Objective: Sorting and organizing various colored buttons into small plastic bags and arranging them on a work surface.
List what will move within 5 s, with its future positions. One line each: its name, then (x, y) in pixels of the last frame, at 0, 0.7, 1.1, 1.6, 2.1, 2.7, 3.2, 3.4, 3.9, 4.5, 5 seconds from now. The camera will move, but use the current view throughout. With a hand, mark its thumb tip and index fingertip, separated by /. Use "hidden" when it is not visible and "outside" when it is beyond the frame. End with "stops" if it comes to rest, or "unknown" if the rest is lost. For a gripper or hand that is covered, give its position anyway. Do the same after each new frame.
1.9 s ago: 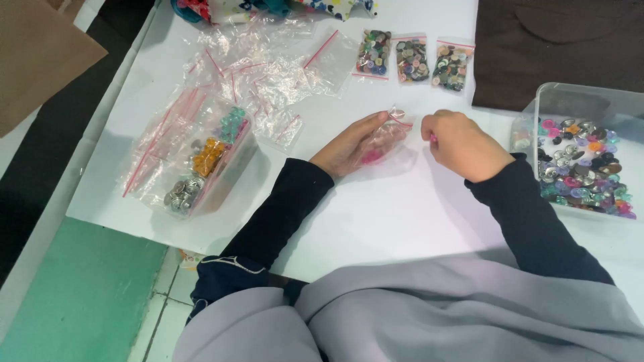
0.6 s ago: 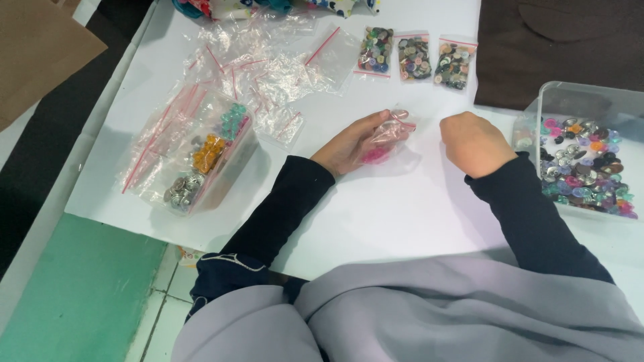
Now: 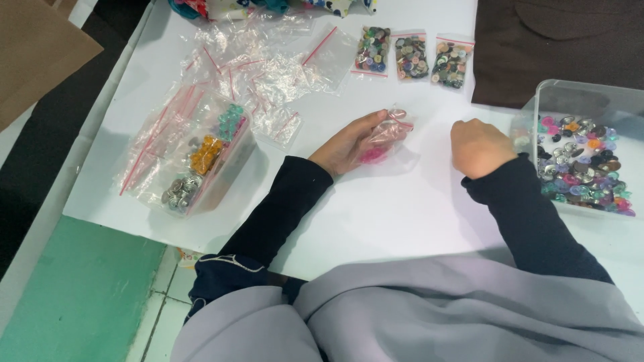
small zip bag of pink buttons: (383, 139) (385, 143) (384, 136) (398, 118) (405, 127) (406, 127) (411, 126) (410, 124) stops
pink button: (455, 146) (409, 114) hidden hidden hidden hidden hidden hidden hidden hidden hidden
left hand: (384, 107)/(400, 115) (391, 110)/(409, 112) (376, 100)/(403, 108) (380, 103)/(393, 98) (393, 139)/(396, 130) (402, 157)/(394, 144) (401, 152)/(398, 143) (403, 151)/(396, 147) (404, 151)/(395, 144) (401, 148)/(395, 139) (397, 143)/(392, 139)
right hand: (470, 152)/(465, 150) (410, 119)/(405, 105) (416, 94)/(418, 81) (399, 120)/(398, 118) (397, 139)/(394, 130) (407, 138)/(404, 130) (406, 140)/(405, 133) (403, 140)/(403, 135) (406, 140)/(405, 133) (399, 139)/(404, 131) (398, 138)/(403, 123)

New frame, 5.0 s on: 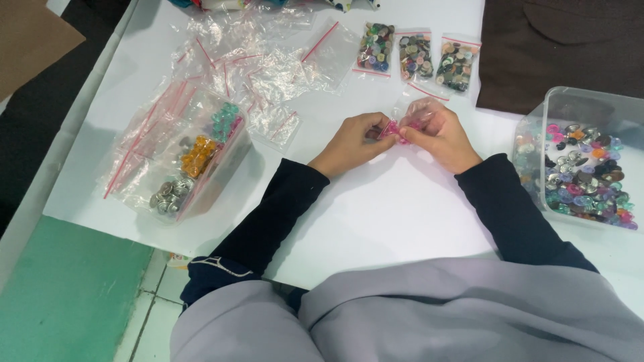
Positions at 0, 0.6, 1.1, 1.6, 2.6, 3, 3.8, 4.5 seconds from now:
left hand: (398, 138)/(393, 134) (390, 130)/(382, 130) (392, 120)/(394, 120) (392, 123)/(392, 114) (397, 130)/(394, 116) (396, 142)/(396, 123) (399, 137)/(397, 122) (398, 133)/(399, 125)
right hand: (399, 133)/(405, 118) (407, 124)/(407, 114) (413, 115)/(413, 108) (412, 114)/(413, 105) (401, 124)/(406, 118) (408, 125)/(411, 116) (408, 120)/(410, 110) (404, 128)/(405, 113)

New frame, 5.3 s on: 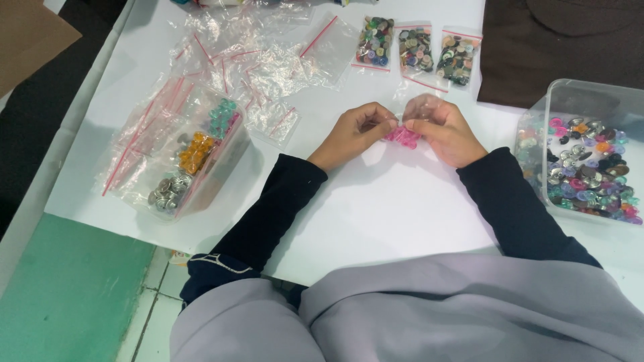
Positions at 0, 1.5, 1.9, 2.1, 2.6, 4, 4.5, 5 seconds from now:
small zip bag of pink buttons: (413, 116) (394, 138) (394, 137) (394, 138) (395, 140) (380, 128) (281, 117) (160, 147)
left hand: (394, 124)/(396, 124) (383, 112)/(381, 115) (386, 112)/(383, 114) (389, 114)/(389, 116) (389, 114)/(389, 118) (370, 115)/(370, 110) (250, 130)/(244, 129) (118, 168)/(109, 169)
right hand: (406, 122)/(404, 111) (412, 113)/(415, 114) (411, 111)/(411, 112) (409, 112)/(408, 112) (406, 112)/(407, 114) (385, 133)/(388, 133) (303, 128)/(297, 87) (158, 148)/(149, 140)

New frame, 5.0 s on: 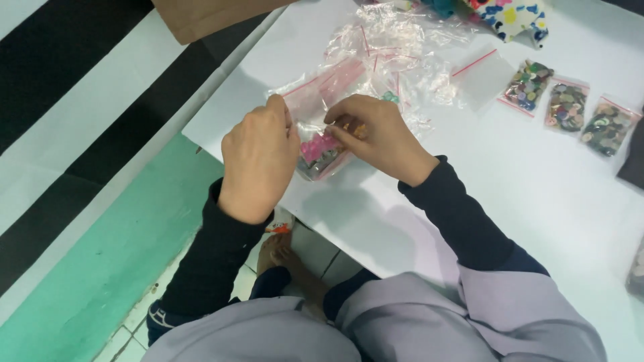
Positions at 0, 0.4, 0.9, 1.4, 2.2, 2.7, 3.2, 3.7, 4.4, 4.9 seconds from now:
small zip bag of pink buttons: (314, 126) (285, 136) (288, 143) (304, 122) stops
left hand: (286, 133)/(284, 133) (312, 158)/(312, 154) (348, 141)/(355, 141) (494, 181)/(488, 182) (570, 190)/(573, 166) outside outside outside outside outside
right hand: (330, 130)/(326, 120) (334, 146)/(323, 133) (369, 135)/(359, 117) outside/(637, 189) outside outside outside outside outside outside

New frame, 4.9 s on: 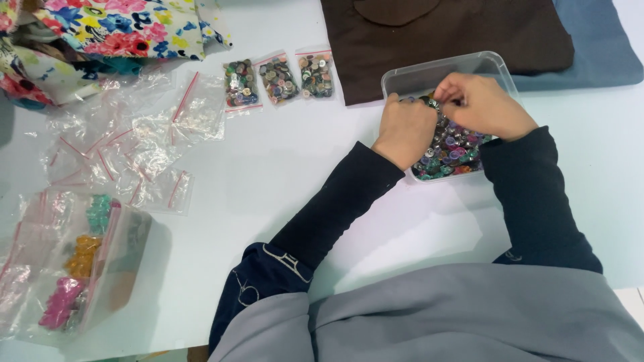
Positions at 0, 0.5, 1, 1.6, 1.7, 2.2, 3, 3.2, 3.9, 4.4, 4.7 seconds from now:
black button: hidden hidden hidden (424, 93) (408, 88) (290, 136) (299, 155) (300, 155) stops
black button: hidden hidden hidden hidden hidden (332, 173) (336, 152) stops
left hand: (420, 120)/(423, 132) (421, 114)/(429, 113) (415, 123)/(421, 128) (426, 102)/(428, 88) (410, 98)/(411, 83) (294, 142)/(293, 131) (304, 163)/(308, 153) (303, 163)/(306, 152) (304, 166)/(306, 155) (406, 143)/(407, 134) (410, 134)/(419, 146)
right hand: (443, 109)/(436, 101) (435, 124)/(438, 127) (428, 126)/(435, 122) (436, 89)/(423, 83) (457, 83)/(433, 74) (334, 177)/(326, 170) (334, 158)/(330, 145) (334, 157)/(329, 144) (333, 156)/(330, 140) (469, 113)/(458, 93) (456, 134)/(445, 106)

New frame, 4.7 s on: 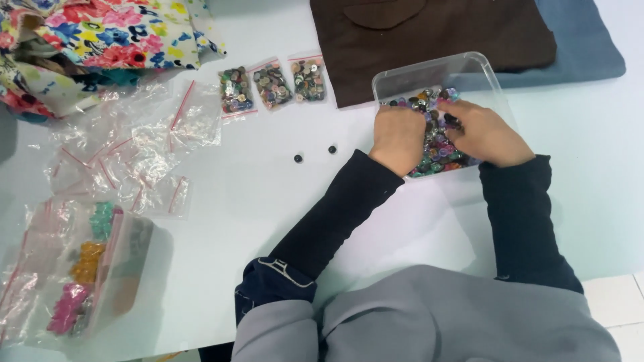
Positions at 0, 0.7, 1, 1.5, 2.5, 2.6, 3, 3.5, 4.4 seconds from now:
black button: hidden hidden (433, 116) (438, 116) (272, 167) (266, 167) (269, 169) (267, 169) hidden
black button: hidden hidden (450, 109) (449, 106) (321, 183) (315, 176) (286, 166) (280, 166) (280, 166)
left hand: (405, 132)/(414, 144) (420, 133)/(422, 114) (434, 126)/(432, 110) (437, 123)/(435, 117) (275, 172)/(272, 160) (270, 171)/(265, 161) (274, 172)/(271, 164) (272, 170)/(272, 165) (268, 165)/(270, 154)
right hand: (450, 130)/(438, 104) (446, 115)/(437, 99) (448, 116)/(437, 106) (446, 112)/(442, 105) (325, 184)/(318, 173) (319, 178)/(317, 166) (289, 169)/(292, 159) (306, 160)/(306, 156) (332, 155)/(332, 152)

